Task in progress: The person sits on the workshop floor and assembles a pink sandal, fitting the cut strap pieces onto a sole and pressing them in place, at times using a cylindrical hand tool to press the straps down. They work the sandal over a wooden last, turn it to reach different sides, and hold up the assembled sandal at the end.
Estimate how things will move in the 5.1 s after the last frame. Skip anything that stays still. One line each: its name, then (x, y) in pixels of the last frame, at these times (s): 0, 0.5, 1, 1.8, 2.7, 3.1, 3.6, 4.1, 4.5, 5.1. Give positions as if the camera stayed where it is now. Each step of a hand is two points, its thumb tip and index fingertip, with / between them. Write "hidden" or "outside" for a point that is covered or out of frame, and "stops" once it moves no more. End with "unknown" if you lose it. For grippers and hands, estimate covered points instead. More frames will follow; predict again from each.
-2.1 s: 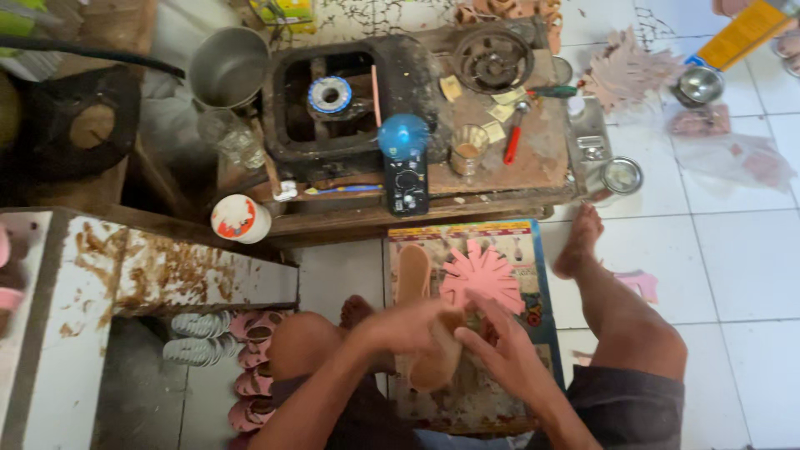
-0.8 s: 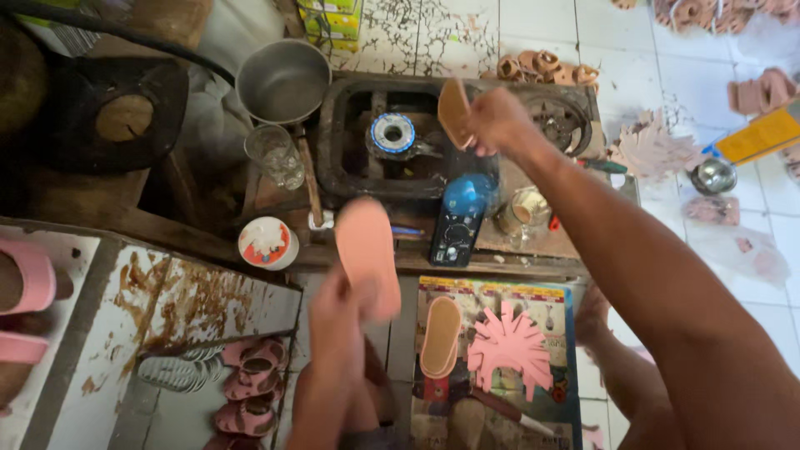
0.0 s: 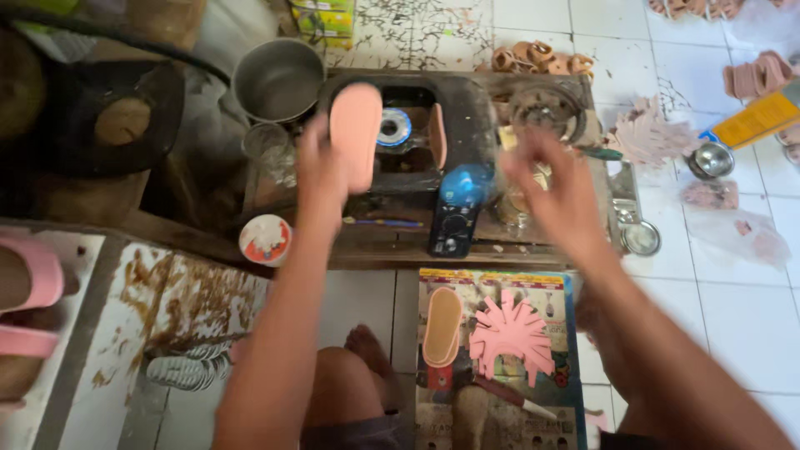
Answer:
pink sandal sole with tan underside: (355, 135) (398, 193) outside outside outside outside (543, 378) outside outside outside
wooden shoe last: (470, 416) (474, 427) outside outside outside outside (550, 399) outside outside outside
pink fan-shaped sandal upper: (511, 335) (511, 335) (511, 335) (511, 335) (511, 335) (490, 347) (516, 313) (578, 404) outside outside
left hand: (334, 126)/(325, 84) (401, 202)/(391, 177) outside outside outside outside (613, 437)/(572, 346) outside/(577, 419) outside outside
right hand: (502, 162)/(513, 147) (470, 449)/(477, 403) outside outside outside (541, 428)/(548, 393) (588, 347)/(580, 347) outside outside outside

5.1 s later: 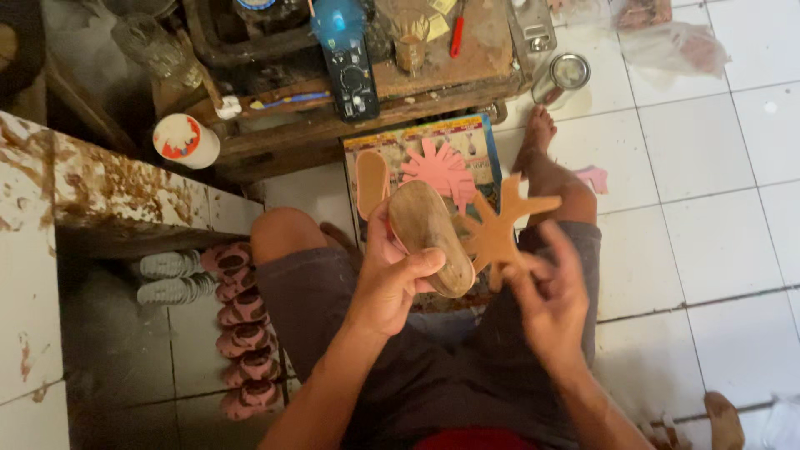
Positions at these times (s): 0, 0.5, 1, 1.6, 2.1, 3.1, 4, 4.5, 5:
pink sandal sole with tan underside: (395, 235) hidden hidden hidden hidden hidden hidden hidden (408, 410)
wooden shoe last: (430, 238) (465, 331) (460, 412) outside (463, 439) (461, 444) (457, 449) outside outside
pink fan-shaped sandal upper: (500, 231) (454, 296) (450, 371) (455, 385) (448, 390) (452, 389) (448, 393) (415, 428) (406, 429)
left hand: (434, 261)/(406, 199) (477, 370)/(450, 252) outside/(385, 341) outside/(391, 402) outside/(395, 382) (450, 416)/(448, 389) (447, 423)/(442, 397) outside/(399, 407) outside/(401, 414)
right hand: (509, 270)/(531, 233) (472, 308)/(490, 281) (468, 393)/(448, 348) (472, 419)/(445, 370) (462, 425)/(444, 383) (470, 433)/(449, 398) (466, 426)/(444, 378) outside/(450, 445) (451, 441)/(445, 449)

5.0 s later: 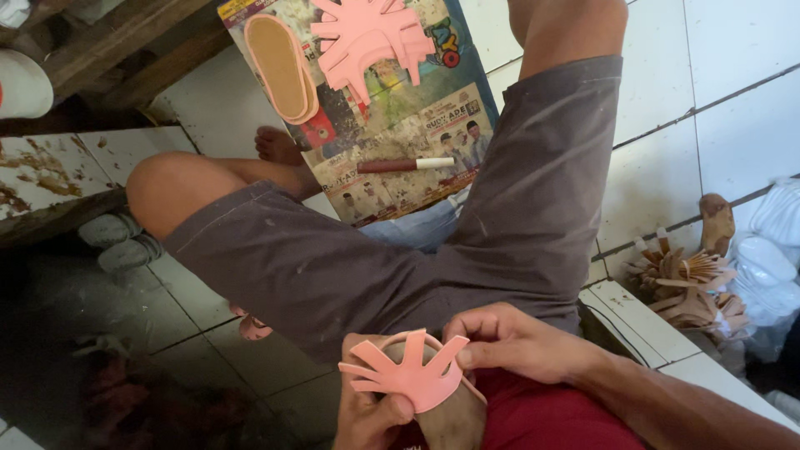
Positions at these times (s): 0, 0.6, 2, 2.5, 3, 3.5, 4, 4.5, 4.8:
pink sandal sole with tan underside: (412, 340) (428, 403) (467, 358) (478, 358) (489, 358) (520, 369) (466, 340) (462, 364) (459, 379)
wooden shoe last: (440, 400) (425, 423) (508, 362) (462, 343) (525, 379) (542, 399) (485, 409) (489, 426) (484, 429)
pink fan-shaped sandal upper: (412, 375) (435, 443) (508, 313) (452, 296) (528, 343) (546, 398) (484, 380) (493, 393) (493, 400)
left hand: (400, 401)/(407, 340) (438, 432)/(407, 380) (450, 324)/(462, 324) (413, 310)/(425, 304) (482, 347)/(488, 352) (500, 395)/(527, 273) (481, 386)/(468, 338) (488, 407)/(469, 364) (480, 418)/(454, 347)
right hand: (462, 357)/(457, 363) (462, 417)/(365, 344) (532, 319)/(492, 281) (472, 312)/(446, 275) (570, 325)/(512, 295) (585, 387)/(517, 308) (501, 403)/(456, 303) (477, 343)/(487, 347) (480, 347)/(489, 354)

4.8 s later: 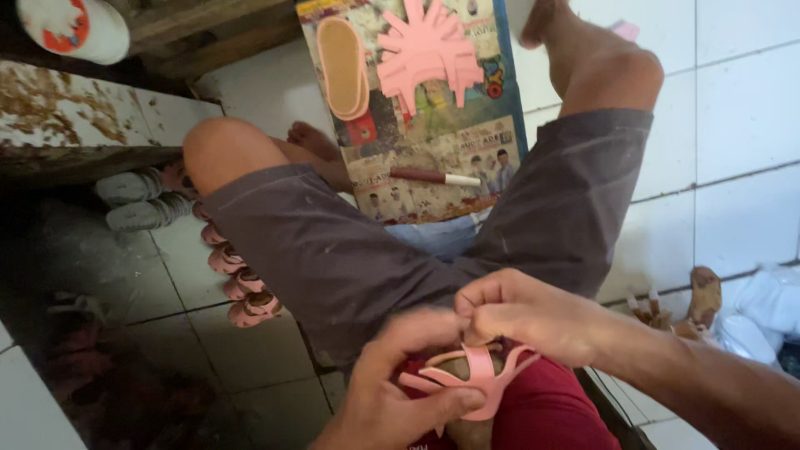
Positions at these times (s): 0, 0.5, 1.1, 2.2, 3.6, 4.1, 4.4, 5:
pink sandal sole with tan underside: (452, 356) (450, 349) hidden (446, 356) (420, 342) (454, 385) (447, 348) (453, 345)
wooden shoe last: (470, 408) (468, 403) (457, 401) (465, 394) (442, 398) (454, 405) (453, 401) (457, 398)
pink fan-shaped sandal upper: (481, 385) (479, 379) (466, 380) (477, 385) (430, 380) (454, 419) (449, 388) (456, 384)
left hand: (468, 396)/(453, 326) (471, 389)/(467, 344) (463, 392)/(458, 344) (472, 393)/(458, 342) (409, 388)/(405, 342) (436, 423)/(434, 363) (436, 393)/(428, 342) (447, 394)/(438, 341)
right hand: (475, 337)/(482, 344) (479, 327)/(491, 331) (463, 327)/(472, 336) (508, 371)/(484, 344) (459, 337)/(455, 335) (476, 368)/(386, 306) (464, 336)/(426, 306) (472, 332)/(474, 335)

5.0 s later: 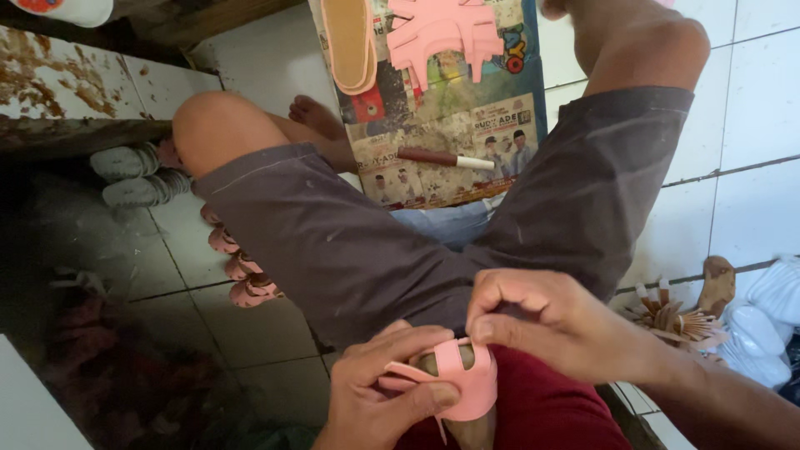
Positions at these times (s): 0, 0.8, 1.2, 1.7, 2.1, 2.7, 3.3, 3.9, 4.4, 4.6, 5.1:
pink sandal sole with tan underside: (460, 342) hidden hidden (500, 351) (517, 383) hidden hidden (482, 256) (477, 230) (484, 199) (496, 145)
wooden shoe last: (464, 400) (473, 414) (480, 405) (514, 408) (529, 415) (506, 417) (528, 397) (493, 291) (469, 221) (450, 197) (473, 133)
pink fan-shaped sandal upper: (462, 385) (480, 419) (485, 383) (507, 388) (523, 417) (503, 405) (517, 386) (478, 222) (467, 190) (427, 166) (491, 108)
left hand: (453, 395)/(444, 337) (476, 430)/(474, 379) (466, 379)/(430, 291) (463, 363)/(474, 356) (490, 398)/(574, 320) (483, 385)/(481, 389) (499, 359)/(532, 333) (444, 203)/(473, 180) (458, 190)/(452, 141) (466, 202)/(425, 144) (500, 137)/(479, 97)
right hand: (482, 330)/(484, 332) (497, 375)/(445, 327) (504, 356)/(485, 264) (540, 392)/(512, 333) (572, 423)/(537, 361) (531, 412)/(505, 353) (527, 372)/(507, 282) (497, 249)/(464, 243) (509, 221)/(487, 205) (472, 246)/(489, 209) (679, 126)/(676, 121)

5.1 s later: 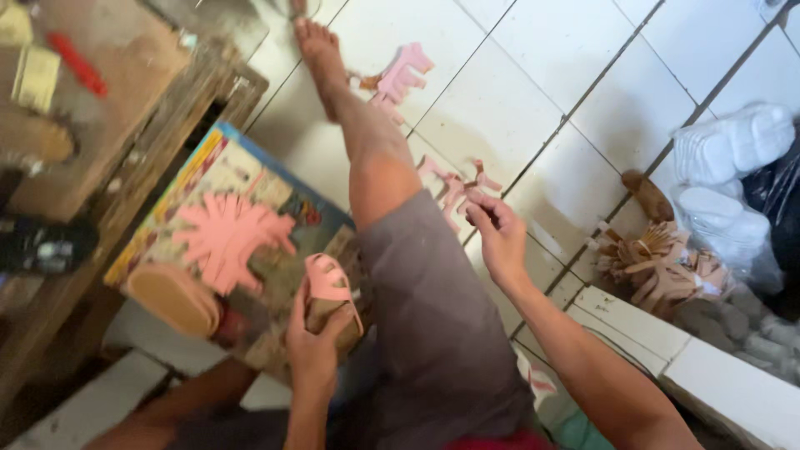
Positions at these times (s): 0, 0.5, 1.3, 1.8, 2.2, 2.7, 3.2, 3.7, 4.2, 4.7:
wooden shoe last: (329, 306) (349, 209) (339, 228) (339, 228) (339, 228) (339, 228) (339, 228) (339, 228) (339, 228) (344, 235)
pink fan-shaped sandal upper: (328, 278) (347, 190) (343, 204) (343, 204) (343, 204) (343, 204) (343, 204) (343, 204) (343, 204) (346, 212)
pink ankle strap piece: (402, 75) (394, 26) (491, 50) (631, 171) (460, 255) (400, 307) (399, 332) (391, 340) (368, 312) (428, 225)
pink ankle strap piece: hidden hidden outside (460, 280) hidden hidden hidden hidden hidden hidden
left hand: (344, 305)/(312, 277) (353, 210)/(327, 182) (369, 223)/(357, 207) (433, 243)/(435, 214) (437, 343)/(422, 294) (392, 352)/(405, 346) (388, 383)/(393, 377) (393, 381)/(398, 378) (345, 357)/(369, 329) (343, 258)/(316, 238)
right hand: (467, 199)/(465, 191) (360, 45)/(358, 15) (505, 30)/(509, 21) (662, 192)/(649, 196) (516, 266)/(511, 253) (465, 328)/(445, 319) (423, 358)/(403, 303) (416, 364)/(403, 322) (393, 354)/(385, 340) (433, 266)/(430, 265)

